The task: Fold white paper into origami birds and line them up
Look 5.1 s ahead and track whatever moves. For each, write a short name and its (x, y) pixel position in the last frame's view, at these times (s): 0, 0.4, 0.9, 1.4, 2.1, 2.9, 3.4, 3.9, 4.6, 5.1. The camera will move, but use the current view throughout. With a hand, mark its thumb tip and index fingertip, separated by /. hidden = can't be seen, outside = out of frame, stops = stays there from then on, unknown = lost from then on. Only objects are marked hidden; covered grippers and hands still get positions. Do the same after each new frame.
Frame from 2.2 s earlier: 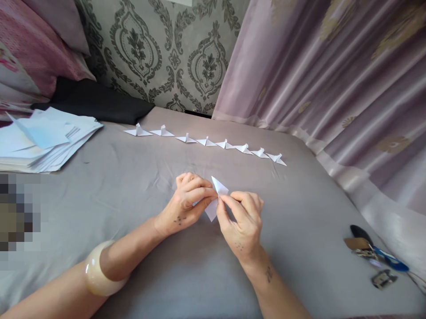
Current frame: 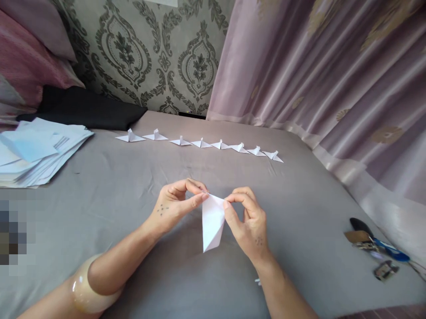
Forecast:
white folded origami paper: (213, 220) (221, 225) (224, 216) (226, 213) (204, 193) (208, 191) (211, 190) (212, 188) stops
left hand: (207, 197)/(201, 202) (213, 203)/(203, 196) (210, 193)/(206, 188) (217, 198)/(215, 185) (195, 180)/(196, 173) (196, 193)/(202, 198) (213, 210)/(209, 207) (212, 203)/(209, 209) (215, 203)/(210, 206) (213, 200)/(212, 202)
right hand: (225, 206)/(224, 203) (215, 208)/(214, 203) (223, 196)/(223, 201) (220, 190)/(214, 195) (216, 192)/(216, 194) (226, 208)/(218, 206) (225, 216)/(217, 201) (226, 212)/(220, 205) (224, 206)/(221, 207) (224, 207)/(220, 205)

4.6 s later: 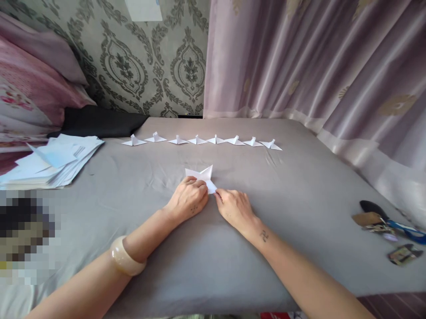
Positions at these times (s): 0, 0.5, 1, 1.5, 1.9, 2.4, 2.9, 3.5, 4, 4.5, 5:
left hand: (208, 192)/(205, 195) (205, 188)/(206, 191) (206, 187)/(207, 189) (207, 182)/(205, 186) (207, 182)/(204, 187) (208, 182)/(204, 187) (208, 182)/(204, 187) (198, 180)/(198, 175) (195, 177)/(199, 175) (190, 186)/(192, 189) (180, 191)/(190, 192)
right hand: (217, 194)/(217, 196) (218, 195)/(215, 194) (219, 192)/(217, 198) (219, 191)/(218, 195) (219, 191)/(219, 195) (227, 198)/(216, 191) (227, 194)/(216, 191) (214, 199)/(208, 193) (210, 196)/(207, 188) (214, 195)/(210, 192) (200, 192)/(199, 194)

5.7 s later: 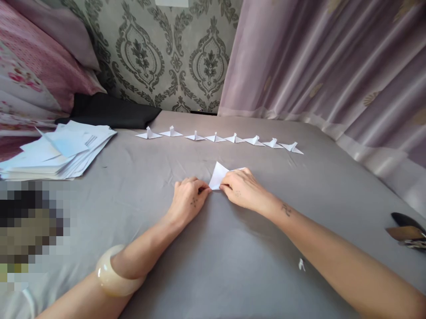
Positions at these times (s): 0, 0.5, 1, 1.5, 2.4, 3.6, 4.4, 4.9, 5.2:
left hand: (209, 189)/(209, 192) (208, 188)/(207, 192) (207, 188)/(205, 189) (209, 190)/(216, 195) (217, 198)/(223, 188) (218, 212)/(220, 196) (209, 208)/(210, 200) (200, 194)/(203, 197) (202, 197)/(211, 191)
right hand: (224, 185)/(228, 196) (224, 183)/(227, 189) (221, 182)/(225, 188) (222, 182)/(224, 187) (241, 190)/(232, 184) (233, 200)/(222, 189) (223, 202)/(216, 192) (213, 204)/(209, 190) (215, 204)/(213, 194)

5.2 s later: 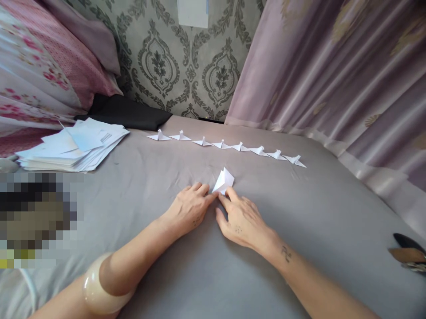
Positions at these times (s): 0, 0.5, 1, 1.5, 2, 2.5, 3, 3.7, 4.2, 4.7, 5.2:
white folded origami paper: (223, 182) (225, 182) (230, 184) (237, 182) (237, 181) (231, 180) stops
left hand: (207, 201)/(216, 195) (209, 195)/(214, 193) (218, 188)/(225, 187) (223, 193)/(234, 193) (225, 191)/(233, 191) (230, 196)/(229, 201) (235, 195)/(231, 200) (237, 189)/(231, 194) stops
right hand: (220, 209)/(217, 199) (237, 206)/(228, 202) (251, 201)/(250, 190) (244, 191)/(246, 181) (246, 183)/(243, 183) (249, 207)/(239, 208) (246, 202)/(241, 201) (245, 196)/(242, 198) (255, 199)/(247, 196) (255, 205)/(241, 201) (248, 207)/(235, 198)

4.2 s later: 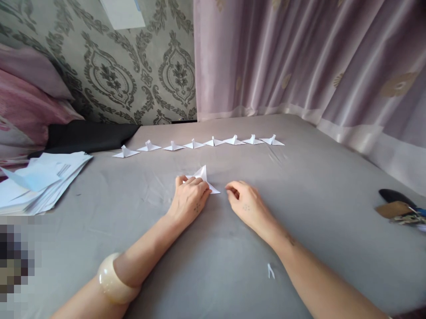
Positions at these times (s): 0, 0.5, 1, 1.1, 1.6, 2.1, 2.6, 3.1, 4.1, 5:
white folded origami paper: (203, 177) (203, 177) (203, 177) (203, 177) (204, 176) (203, 181) (192, 182) (191, 181) (186, 183) (189, 187)
left hand: (209, 188)/(205, 194) (208, 188)/(205, 194) (206, 189)/(204, 193) (205, 188)/(204, 191) (201, 188)/(203, 188) (199, 191)/(200, 194) (183, 200)/(184, 203) (182, 205)/(183, 208) (178, 197)/(181, 201) (178, 196)/(180, 199)
right hand: (230, 192)/(222, 191) (230, 200)/(217, 198) (223, 204)/(209, 198) (221, 204)/(209, 198) (212, 204)/(207, 197) (215, 199)/(214, 199) (203, 195)/(204, 202) (198, 195)/(199, 200) (193, 190)/(194, 190) (194, 193)/(194, 184)

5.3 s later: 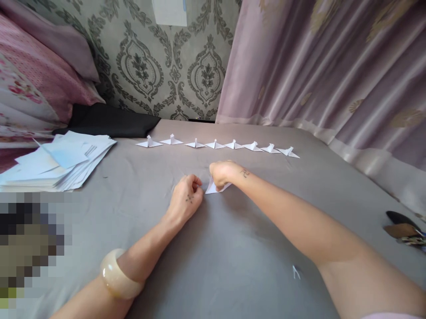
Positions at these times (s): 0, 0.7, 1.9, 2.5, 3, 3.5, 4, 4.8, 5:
left hand: (199, 189)/(203, 187) (222, 203)/(215, 204) (221, 208)/(221, 193) (216, 213)/(220, 199) (214, 215)/(218, 207) (202, 193)/(203, 198) (202, 192)/(204, 197) (206, 192)/(207, 195) (209, 190)/(206, 195)
right hand: (220, 191)/(216, 182) (225, 172)/(220, 176) (231, 204)/(221, 190) (233, 202)/(222, 196) (228, 205)/(219, 200) (225, 207)/(218, 200) (223, 206)/(215, 197) (222, 207)/(213, 195) (223, 208)/(212, 193)

